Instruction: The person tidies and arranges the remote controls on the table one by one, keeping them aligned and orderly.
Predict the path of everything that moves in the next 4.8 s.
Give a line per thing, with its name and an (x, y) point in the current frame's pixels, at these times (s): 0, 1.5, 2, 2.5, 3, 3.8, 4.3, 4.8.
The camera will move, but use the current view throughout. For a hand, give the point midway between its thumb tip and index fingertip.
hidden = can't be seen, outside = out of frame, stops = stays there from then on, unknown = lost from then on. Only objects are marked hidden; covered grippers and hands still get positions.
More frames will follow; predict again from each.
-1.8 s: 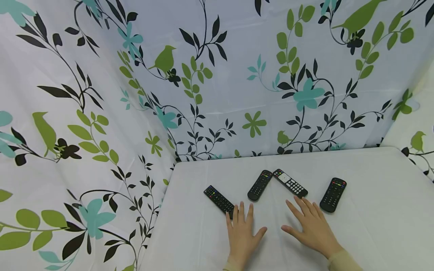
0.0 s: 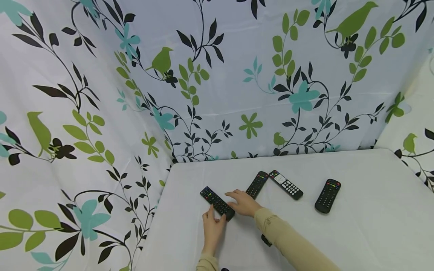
left hand: (215, 210) (214, 214) (212, 214) (213, 213) (212, 214) (224, 196) (243, 187) (246, 186)
right hand: (224, 198) (225, 210) (223, 213) (222, 214) (222, 214) (240, 206) (258, 190) (257, 191)

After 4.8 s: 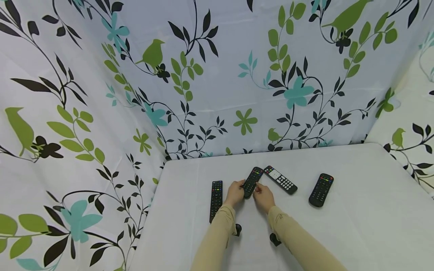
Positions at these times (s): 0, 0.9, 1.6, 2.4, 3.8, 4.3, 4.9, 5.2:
slim rounded black remote control: (252, 182) (247, 188) (242, 198) stops
left hand: (241, 183) (237, 193) (234, 204) (233, 205) (272, 183) (276, 185) (273, 188) (268, 190)
right hand: (252, 187) (249, 192) (246, 201) (244, 202) (285, 176) (284, 180) (283, 183) (280, 186)

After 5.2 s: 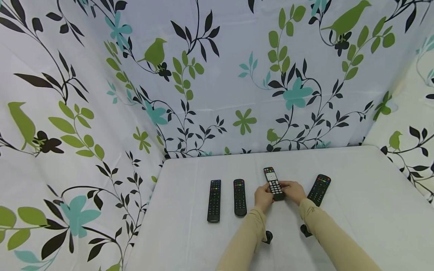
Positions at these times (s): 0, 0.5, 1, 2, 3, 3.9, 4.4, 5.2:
remote control with white buttons: (273, 184) (269, 188) (266, 192) stops
wide rounded black remote control: (318, 190) (318, 190) (318, 190) (318, 190) (318, 190) (315, 191) (307, 193) (295, 196)
left hand: (266, 189) (261, 193) (257, 197) (261, 192) (299, 188) (303, 199) (297, 200) (289, 204)
right hand: (277, 185) (272, 190) (268, 195) (275, 191) (330, 189) (319, 195) (311, 195) (299, 197)

